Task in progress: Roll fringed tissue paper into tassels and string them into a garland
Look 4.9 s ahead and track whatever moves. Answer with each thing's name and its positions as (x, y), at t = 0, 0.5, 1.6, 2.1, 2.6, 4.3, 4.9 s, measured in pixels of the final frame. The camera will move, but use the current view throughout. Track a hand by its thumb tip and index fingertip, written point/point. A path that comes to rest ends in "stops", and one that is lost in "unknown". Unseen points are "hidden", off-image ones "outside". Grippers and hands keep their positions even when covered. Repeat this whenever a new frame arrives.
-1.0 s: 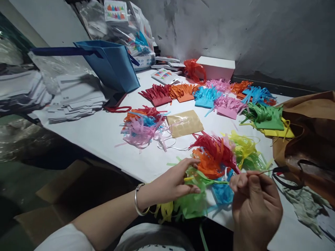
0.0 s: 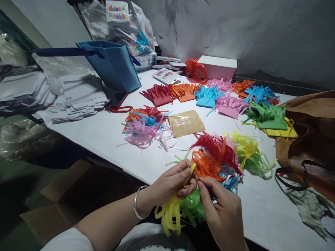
yellow paper tassel: (172, 208) (171, 208) (181, 199) (175, 205) (178, 207) (214, 132) (214, 132)
pink paper tassel: (141, 134) (141, 134) (141, 134) (141, 134) (141, 134) (144, 131) (146, 140)
thin metal needle: (197, 176) (198, 177) hidden hidden hidden hidden (169, 133)
left hand: (193, 168)/(192, 174) (195, 172)/(191, 179) (202, 181)/(205, 178) (202, 178)/(199, 177) (198, 183)/(202, 184) (153, 129)/(152, 132) (146, 132)/(147, 123)
right hand: (203, 186)/(195, 183) (205, 186)/(197, 187) (210, 174)/(209, 174) (207, 184)/(205, 182) (204, 182)/(200, 182) unknown

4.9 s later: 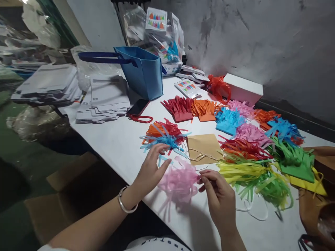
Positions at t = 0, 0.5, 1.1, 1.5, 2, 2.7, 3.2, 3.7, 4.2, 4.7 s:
pink paper tassel: (179, 182) (188, 198) (190, 197) (183, 204) (198, 215) stops
red paper tassel: (171, 130) (171, 130) (171, 130) (171, 130) (171, 130) (171, 121) (163, 118) (197, 188) (210, 201) (211, 200)
blue paper tassel: (161, 142) (161, 142) (161, 142) (161, 142) (160, 142) (170, 131) (151, 132) (157, 150) stops
thin metal needle: (201, 175) (202, 177) (203, 184) (207, 180) (219, 182) (235, 184) (233, 184) (221, 191) (221, 190) (220, 199)
white garland string: (252, 209) (253, 204) (254, 203) (253, 204) (225, 200) (222, 203) (221, 204) (260, 205) stops
left hand: (175, 163)/(177, 152) (195, 176)/(195, 175) (195, 181)/(199, 180) (196, 195)/(209, 190) (186, 141)/(190, 142) (171, 106)/(173, 108) (184, 106)/(190, 101) (217, 180)/(219, 182) (218, 186)/(215, 187) (215, 196)/(215, 199)
right hand: (203, 179)/(198, 180) (205, 187)/(202, 184) (206, 189)/(203, 192) (207, 184)/(203, 190) (256, 192)/(254, 193) (231, 190)/(229, 193) (228, 191)/(226, 193) (224, 202)/(218, 200) (224, 202)/(216, 194) (221, 201)/(215, 194)

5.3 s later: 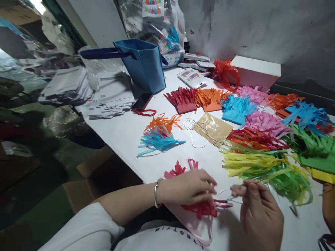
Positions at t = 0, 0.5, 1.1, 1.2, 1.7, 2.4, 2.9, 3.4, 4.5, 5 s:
blue paper tassel: (159, 142) (155, 141) (197, 180) (199, 181) (193, 176) (183, 172) (179, 172) (198, 187) stops
orange paper tassel: (163, 125) (163, 125) (163, 125) (163, 125) (163, 125) (163, 125) (163, 125) (159, 126) (191, 182) (189, 184)
thin metal needle: (217, 183) (216, 177) (214, 177) (214, 178) (212, 179) (210, 179) (216, 177) (260, 188) (209, 180) (209, 179)
white garland string: (226, 195) (266, 199) (271, 200) (272, 200) (269, 198) (266, 198) (267, 200) (228, 190) (267, 199) (266, 199)
left hand: (211, 190)/(214, 189) (179, 145)/(181, 144) (206, 180)/(208, 174) (207, 180)/(207, 174) (203, 178)/(208, 176) (202, 181)/(211, 182) (205, 190)/(214, 191) (172, 138)/(174, 140) (205, 179)/(203, 176) (206, 177)/(203, 176)
right hand: (246, 185)/(241, 183) (216, 187)/(212, 187) (214, 189)/(207, 189) (216, 188)/(208, 191) (213, 190)/(207, 192) (210, 186)/(207, 177) (214, 183)/(212, 184) (254, 190)/(253, 188) (212, 193)/(205, 186) (210, 193)/(204, 187)

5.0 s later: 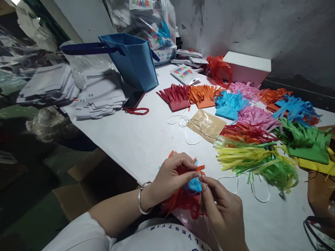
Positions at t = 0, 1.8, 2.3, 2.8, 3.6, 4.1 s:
pink paper tassel: hidden (200, 165) (194, 166) (192, 152) stops
red paper tassel: (186, 202) (194, 155) (188, 153) (183, 151) stops
blue paper tassel: (194, 184) hidden (190, 133) (176, 133) stops
orange paper tassel: (181, 180) (186, 127) (182, 140) (171, 147) stops
white garland string: (255, 190) (247, 166) (271, 213) outside outside (156, 164)
left hand: (198, 173)/(195, 172) (211, 136)/(220, 135) (216, 158)/(222, 160) (221, 177)/(224, 178) outside/(246, 250) (114, 136)/(114, 140)

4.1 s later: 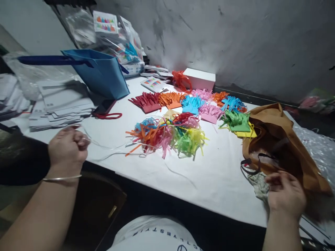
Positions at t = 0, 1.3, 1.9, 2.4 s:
pink paper tassel: (164, 142) (148, 180) (144, 187) (154, 169)
blue paper tassel: (146, 127) (136, 142) (138, 145) (143, 140)
orange paper tassel: (143, 138) (124, 157) (126, 159) (134, 150)
multicolored tassel garland: (186, 133) (169, 149) (176, 164) hidden
white garland string: (131, 150) hidden hidden (179, 149)
left hand: (90, 126)/(89, 131) (143, 167)/(144, 172) (143, 169)/(145, 173) (145, 160)/(147, 165)

